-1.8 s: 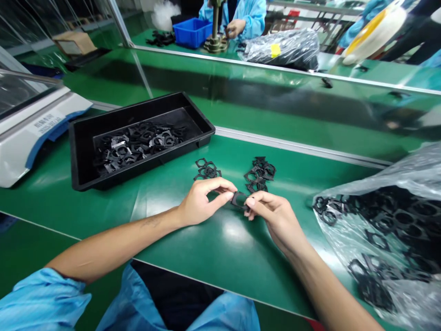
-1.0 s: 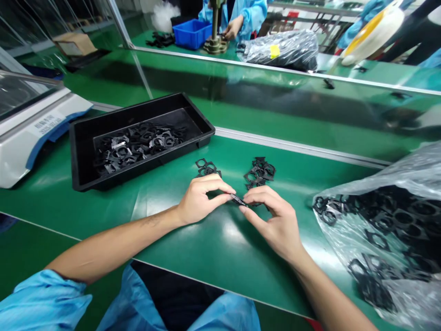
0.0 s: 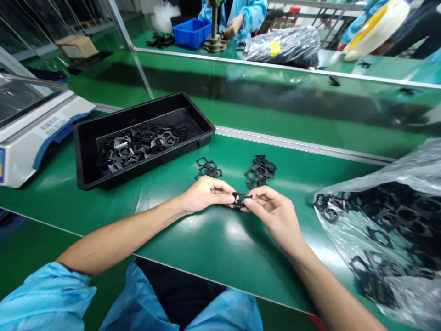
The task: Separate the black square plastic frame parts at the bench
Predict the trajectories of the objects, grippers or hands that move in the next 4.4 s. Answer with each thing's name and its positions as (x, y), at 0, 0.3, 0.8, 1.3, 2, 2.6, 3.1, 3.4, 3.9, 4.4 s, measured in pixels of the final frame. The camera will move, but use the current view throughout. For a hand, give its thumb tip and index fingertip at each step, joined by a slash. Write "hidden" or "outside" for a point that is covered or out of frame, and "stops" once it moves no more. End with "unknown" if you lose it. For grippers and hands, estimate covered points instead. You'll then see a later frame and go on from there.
right hand: (242, 197)/(248, 200) (242, 196)/(248, 197) (244, 195)/(249, 197) (246, 201)/(244, 201) (239, 205)/(241, 206) (241, 201)/(240, 207) (242, 196)/(240, 202) (243, 198)/(242, 204) (241, 197)/(244, 209) (242, 196)/(241, 205)

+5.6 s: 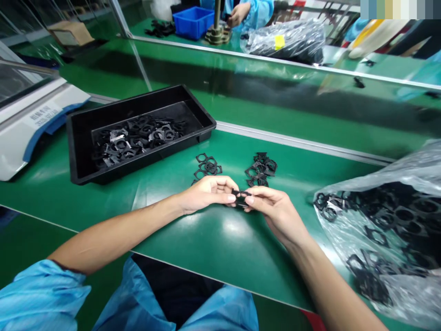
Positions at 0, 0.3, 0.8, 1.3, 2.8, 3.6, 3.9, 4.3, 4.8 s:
flat black square plastic frame: hidden hidden hidden hidden hidden (213, 168) (216, 168) (211, 169) (216, 183)
black plastic ring frame: hidden hidden hidden hidden hidden hidden hidden (266, 189) (252, 205)
left hand: (241, 199)/(236, 194) (240, 195)/(234, 188) (241, 201)/(238, 195) (237, 200)/(231, 196) (241, 191)/(238, 191) (165, 117)/(173, 112) (213, 168)/(219, 165) (214, 172)/(216, 166) (224, 187)/(227, 180)
right hand: (244, 195)/(244, 196) (243, 196)/(245, 192) (242, 199)/(244, 197) (242, 201)/(242, 197) (248, 192)/(245, 189) (260, 184)/(255, 177) (258, 183)/(253, 174) (259, 187)/(257, 183) (249, 202)/(233, 192)

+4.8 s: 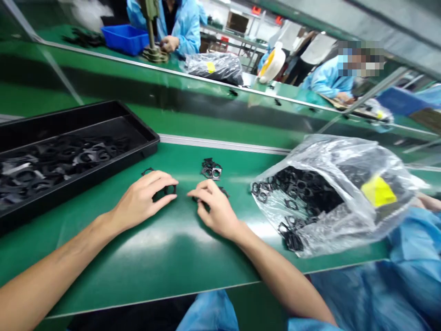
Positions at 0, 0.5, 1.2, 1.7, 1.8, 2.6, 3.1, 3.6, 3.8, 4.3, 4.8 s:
flat black square plastic frame: (167, 191) (173, 199) (187, 206) (184, 197) (186, 198) (186, 199) (187, 199) (188, 201) (191, 192) (190, 194) (193, 192)
black plastic ring frame: (204, 203) (205, 203) (194, 191) (192, 189) (190, 196) (190, 199) (190, 199) (189, 200) (190, 192) (189, 193) (192, 192)
left hand: (175, 193)/(178, 185) (180, 199)/(184, 193) (191, 213)/(194, 202) (186, 202)/(189, 191) (186, 201)/(189, 192) (186, 203)/(191, 192) (186, 203)/(192, 192) (190, 206)/(194, 193) (184, 194)/(184, 187) (182, 193)/(182, 194) (180, 191)/(187, 188)
right hand: (201, 201)/(185, 195) (198, 198)/(189, 201) (193, 190)/(200, 180) (191, 187)/(200, 190) (186, 194)/(193, 195) (187, 195)/(193, 203) (187, 195)/(193, 203) (181, 201)/(191, 202) (191, 194)/(194, 199) (193, 194)/(195, 197) (193, 190)/(201, 195)

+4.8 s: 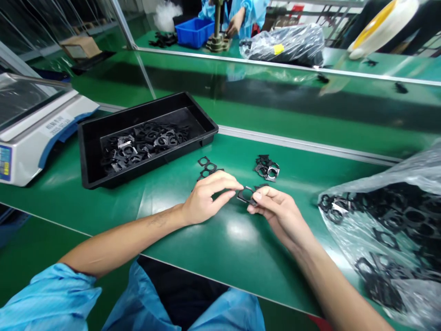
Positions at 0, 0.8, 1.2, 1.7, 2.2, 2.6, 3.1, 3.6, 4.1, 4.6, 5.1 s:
flat black square plastic frame: (247, 195) (242, 202) (241, 204) (241, 203) (241, 203) (240, 197) stops
black plastic ring frame: (247, 195) (242, 202) (241, 204) (241, 203) (241, 203) (241, 198) stops
left hand: (234, 191)/(242, 190) (236, 200)/(235, 199) (237, 201)/(234, 205) (235, 198)/(232, 201) (235, 199)/(232, 202) (241, 195)/(235, 196) (242, 197)/(239, 196) (241, 202)/(238, 197) (239, 201)/(239, 197) (243, 198)/(237, 193) (242, 198)/(235, 191)
right hand: (251, 193)/(255, 200) (246, 204)/(246, 206) (246, 205)/(245, 208) (245, 206)/(245, 207) (245, 203)/(246, 205) (244, 198)/(245, 198) (243, 198)/(248, 198) (246, 198)/(249, 198) (247, 195)/(248, 198) stops

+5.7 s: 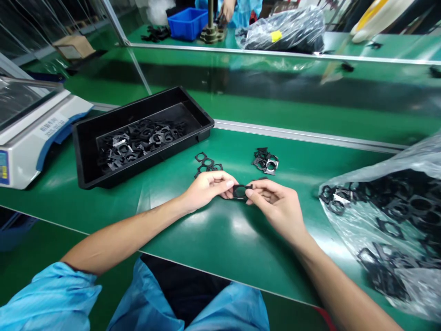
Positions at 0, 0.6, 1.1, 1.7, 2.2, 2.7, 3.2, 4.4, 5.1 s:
flat black square plastic frame: (240, 192) (233, 186) (238, 188) (240, 189) (239, 193) (239, 195) (238, 200) (239, 207) (237, 203)
black plastic ring frame: (240, 192) (233, 186) (238, 188) (240, 189) (239, 193) (239, 195) (238, 200) (239, 207) (237, 203)
left hand: (239, 182)/(236, 185) (239, 186)/(227, 179) (240, 189)/(231, 183) (239, 190)/(232, 184) (238, 194)/(236, 186) (236, 201)/(235, 193) (241, 203)/(233, 199) (236, 209)/(227, 199) (237, 201)/(229, 196)
right hand: (242, 189)/(245, 190) (238, 190)/(239, 187) (239, 190)/(239, 195) (241, 190)/(240, 196) (239, 191)/(244, 203) (237, 193)/(242, 203) (241, 202)/(240, 197) (246, 211)/(241, 202) (246, 208)/(241, 199)

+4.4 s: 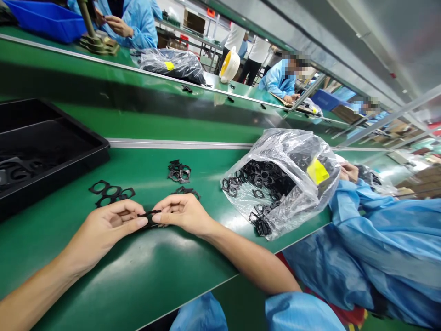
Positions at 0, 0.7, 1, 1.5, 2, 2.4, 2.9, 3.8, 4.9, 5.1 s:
left hand: (148, 222)/(141, 215) (147, 213)/(143, 211) (148, 213)/(148, 208) (149, 213)/(145, 207) (149, 216)/(144, 208) (148, 211)/(144, 206) (145, 209)/(141, 210) (146, 211)/(144, 208) (149, 214)/(145, 210) (149, 216)/(144, 214)

